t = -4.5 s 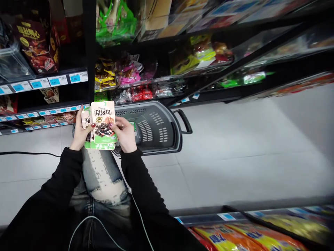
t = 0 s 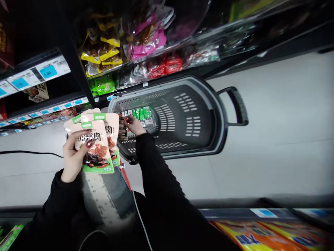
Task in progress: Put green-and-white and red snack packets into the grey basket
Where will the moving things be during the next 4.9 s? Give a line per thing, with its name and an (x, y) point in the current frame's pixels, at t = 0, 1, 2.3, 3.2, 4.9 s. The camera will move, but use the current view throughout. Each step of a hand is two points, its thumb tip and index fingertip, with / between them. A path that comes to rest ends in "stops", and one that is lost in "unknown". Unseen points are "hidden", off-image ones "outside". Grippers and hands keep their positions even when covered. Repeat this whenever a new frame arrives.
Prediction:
stack of green-and-white snack packets: (95, 142) (74, 152) (76, 154) (74, 157) (87, 135)
left hand: (89, 140)/(86, 131) (67, 157)/(68, 142) (71, 165)/(74, 143) (65, 163)/(71, 144) (85, 149)/(78, 146)

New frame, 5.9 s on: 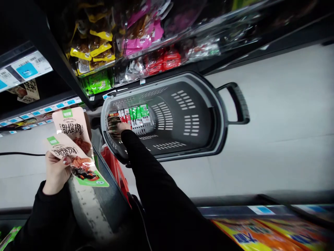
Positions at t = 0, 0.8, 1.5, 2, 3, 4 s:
stack of green-and-white snack packets: (73, 138) (73, 147) (79, 137) (89, 141) (76, 145) (85, 142)
green-and-white snack packet: (77, 162) (137, 120) (116, 126) (117, 127) hidden hidden
green-and-white snack packet: hidden (71, 143) (79, 136) (89, 140) (132, 117) (114, 129)
left hand: (71, 155)/(68, 151) (60, 156)/(67, 145) (76, 150)/(73, 144) (83, 155)/(61, 127) (76, 153)/(69, 144) (79, 151)/(76, 143)
right hand: (115, 128)/(118, 127) (141, 124)/(140, 113) (114, 134)/(116, 131) (114, 126)/(115, 123) (136, 111)/(135, 109) (112, 127)/(111, 124)

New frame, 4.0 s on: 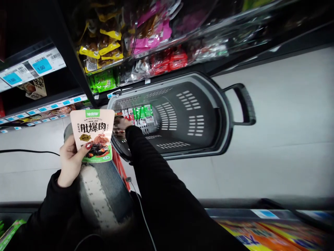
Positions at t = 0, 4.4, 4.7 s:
pile of green-and-white snack packets: (117, 128) hidden (157, 125)
left hand: (89, 143)/(86, 136) (100, 152)/(111, 138) (103, 148)/(111, 138)

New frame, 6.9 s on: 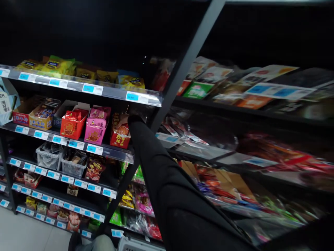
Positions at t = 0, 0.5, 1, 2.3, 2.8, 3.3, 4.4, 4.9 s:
stack of red snack packets: (121, 124) (122, 126) hidden (124, 125) (121, 125) (121, 125) (154, 129) outside

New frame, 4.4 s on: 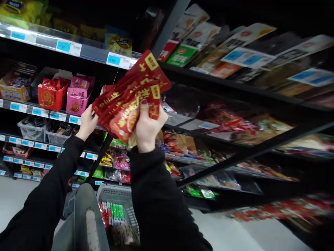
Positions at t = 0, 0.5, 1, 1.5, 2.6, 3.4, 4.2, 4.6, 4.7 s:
stack of red snack packets: (130, 96) (116, 209) (112, 231) (109, 229) (110, 230) (112, 234) (107, 229) (109, 230) (109, 232)
small bunch of red snack packets: hidden hidden hidden hidden (164, 250) outside (131, 249) outside outside
left hand: (100, 111)/(99, 107) (104, 210)/(104, 201) (107, 232)/(105, 217) (98, 228)/(99, 221) (104, 244)/(102, 221) (110, 249)/(104, 220) (109, 243)/(104, 220) (108, 240)/(101, 219) (107, 238)/(101, 218)
right hand: (145, 101)/(136, 97) (119, 197)/(117, 193) (127, 218)/(123, 214) (125, 216)/(121, 210) outside/(170, 246) (127, 250)/(146, 240) (127, 249)/(133, 242) outside outside

